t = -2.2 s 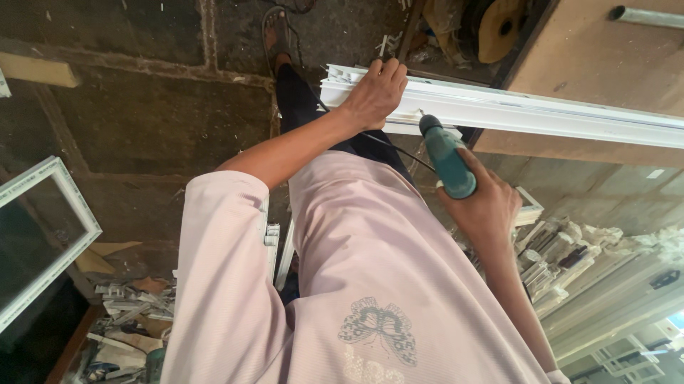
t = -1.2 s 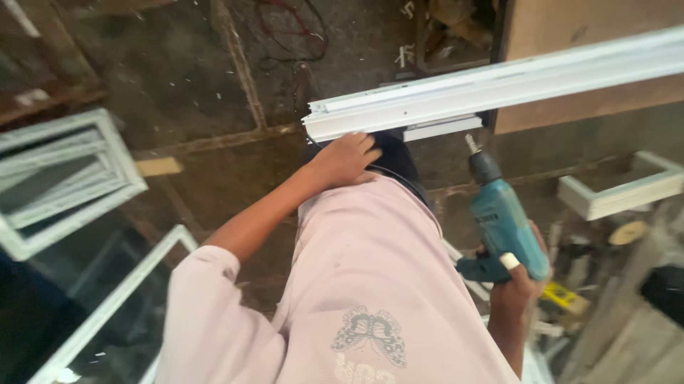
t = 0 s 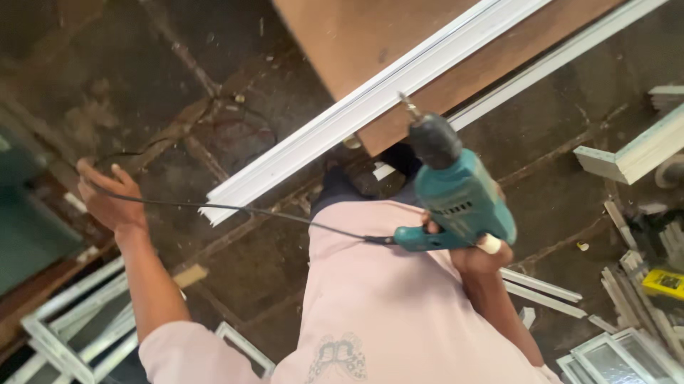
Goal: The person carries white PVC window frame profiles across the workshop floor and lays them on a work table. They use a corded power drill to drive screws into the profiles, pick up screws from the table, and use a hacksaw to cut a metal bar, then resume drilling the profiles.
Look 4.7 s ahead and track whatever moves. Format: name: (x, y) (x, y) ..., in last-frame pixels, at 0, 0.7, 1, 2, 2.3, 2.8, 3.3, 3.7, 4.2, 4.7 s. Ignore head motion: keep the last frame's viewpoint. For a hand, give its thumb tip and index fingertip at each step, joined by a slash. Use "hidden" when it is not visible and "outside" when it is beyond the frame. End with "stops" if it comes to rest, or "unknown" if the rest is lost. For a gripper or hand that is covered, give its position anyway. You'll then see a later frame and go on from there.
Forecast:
teal corded power drill: (460, 197) outside outside (670, 112) outside outside outside outside outside outside
small metal screw: hidden hidden hidden (588, 48) (594, 46) (583, 0) (581, 5) outside (577, 5) (544, 1)
left hand: (116, 168)/(86, 163) (539, 64)/(512, 65) (514, 71)/(506, 72) (583, 50)/(580, 32) (586, 42)/(583, 26) (575, 3)/(562, 1) (571, 10)/(557, 13) outside (572, 4)/(562, 1) outside/(531, 3)
right hand: (487, 238)/(472, 175) outside outside outside outside outside outside outside outside outside

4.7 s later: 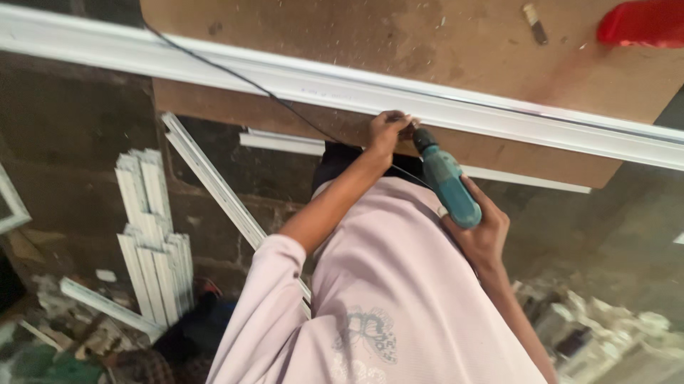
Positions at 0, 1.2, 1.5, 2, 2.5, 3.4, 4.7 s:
teal corded power drill: (447, 181) (425, 170) (415, 166) (411, 166) (411, 158) (415, 155) (447, 142)
small metal screw: (413, 122) (408, 121) (399, 119) (405, 117) (399, 113) (398, 112) (406, 106)
left hand: (410, 118)/(406, 114) (404, 132)/(400, 126) (395, 128)/(389, 124) (400, 121)/(399, 115) (395, 193)/(411, 142) (405, 167)/(416, 132) (391, 146)/(388, 127)
right hand: (445, 214)/(465, 176) (419, 203)/(441, 165) (411, 199)/(430, 159) (404, 198)/(421, 161) (403, 185)/(420, 146) (408, 185)/(422, 142) (451, 168)/(466, 131)

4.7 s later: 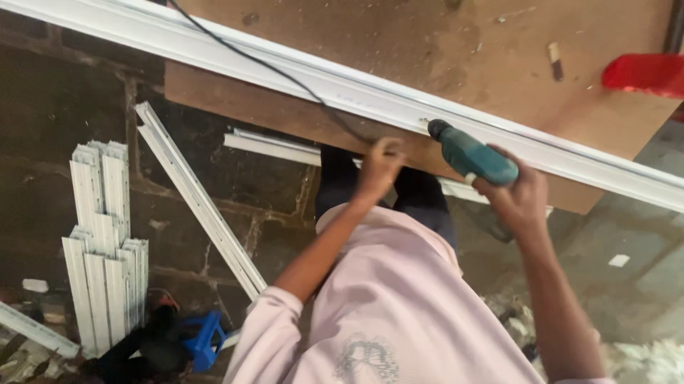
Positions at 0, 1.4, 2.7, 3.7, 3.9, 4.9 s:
teal corded power drill: (472, 156) (649, 308) outside outside outside outside
long white PVC frame profile: (390, 105) (390, 105) (390, 105) (390, 105) (390, 105) (400, 139)
small metal screw: hidden (587, 209) (635, 220) (606, 202) (597, 197) (660, 206)
left hand: (403, 157)/(400, 138) (633, 216)/(634, 216) outside (650, 205)/(651, 213) (634, 202)/(641, 208) (617, 194)/(651, 169)
right hand: (477, 181)/(491, 147) (657, 335)/(665, 309) outside outside outside outside

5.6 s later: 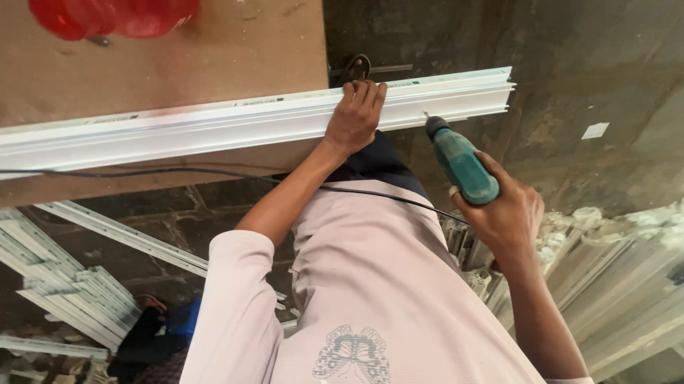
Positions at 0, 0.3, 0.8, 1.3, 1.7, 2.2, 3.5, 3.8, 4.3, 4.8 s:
teal corded power drill: (462, 162) (465, 158) (464, 157) (457, 158) (450, 156) (469, 158) (426, 260) hidden outside outside
long white PVC frame profile: (203, 128) (191, 125) (196, 126) (202, 127) (196, 128) (176, 138) outside stops
left hand: (367, 112)/(378, 82) (370, 114)/(380, 83) (373, 115)/(382, 85) (373, 116)/(382, 85) (374, 116)/(382, 86) (375, 116)/(384, 81) (119, 130)/(130, 126) outside unknown
right hand: (456, 193)/(479, 153) (466, 188)/(488, 147) (467, 190)/(486, 147) (464, 192)/(482, 150) (459, 189)/(473, 145) (478, 174)/(491, 140) (542, 134)/(451, 54) unknown

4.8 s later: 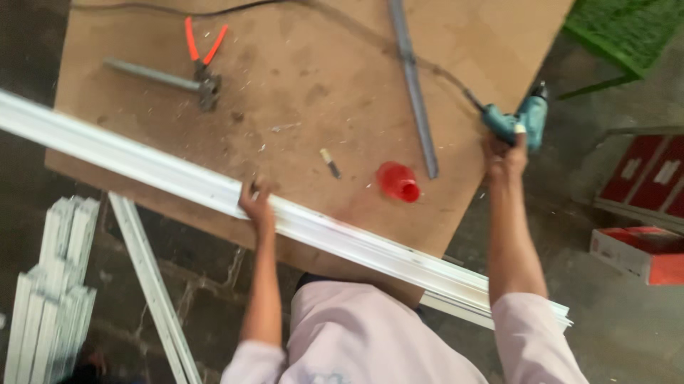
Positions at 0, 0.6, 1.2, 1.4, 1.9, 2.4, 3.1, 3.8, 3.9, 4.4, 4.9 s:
teal corded power drill: (524, 121) (483, 110) (457, 83) (457, 83) (457, 83) (457, 83) (457, 83) (457, 83) (457, 83) (457, 83) hidden
long white PVC frame profile: (224, 194) (224, 194) (253, 204) (280, 211) (264, 235) (272, 246) (263, 232) (258, 204) (257, 206) (294, 228) (324, 240)
grey metal reinforcement bar: (411, 80) (411, 80) (411, 80) (411, 80) (411, 80) (411, 80) (411, 80) (411, 80) (411, 80) (415, 122) (496, 273)
left hand: (263, 176)/(263, 176) (331, 130)/(326, 116) (324, 242)/(331, 211) (324, 232)/(337, 210) (327, 233)/(329, 223) (321, 242)/(321, 238) (292, 232)/(302, 216) (291, 224)/(301, 196) (291, 225)/(302, 197) (373, 288)/(368, 275) (458, 256)/(442, 245)
right hand: (522, 113)/(510, 110) (457, 128)/(463, 126) (469, 213)/(476, 201) (468, 285)/(466, 248) (457, 282)/(463, 263) (453, 294)/(456, 268) (454, 294)/(461, 266) (450, 235)/(455, 225) (437, 192)/(444, 181) (430, 184)/(435, 163) (550, 341)/(549, 334)

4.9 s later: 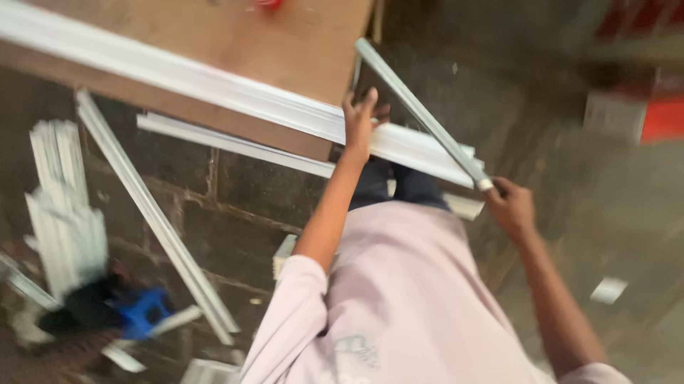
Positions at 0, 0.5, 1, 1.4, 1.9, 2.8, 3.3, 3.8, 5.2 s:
long white PVC frame profile: (208, 85) (274, 102) (220, 88) (243, 92) (231, 94) (239, 95) (248, 98) (251, 98) (254, 100)
grey metal reinforcement bar: (424, 117) (504, 225) (507, 189) (528, 197) (538, 202) (589, 228) (569, 220) (574, 215) (550, 201)
left hand: (372, 97)/(362, 92) (455, 177)/(466, 151) (412, 153)/(406, 146) (415, 160)/(409, 148) (424, 157)/(418, 154) (416, 164)/(433, 135) (406, 162)/(428, 135) (406, 158)/(430, 132) (416, 164)/(433, 134)
right hand: (488, 189)/(491, 184) (538, 272)/(544, 268) (547, 206)/(551, 198) (467, 185)/(467, 174) (464, 176)/(468, 167) (515, 194)/(516, 189) (495, 192)/(498, 187) (495, 188)/(499, 182) (476, 177)/(480, 172)

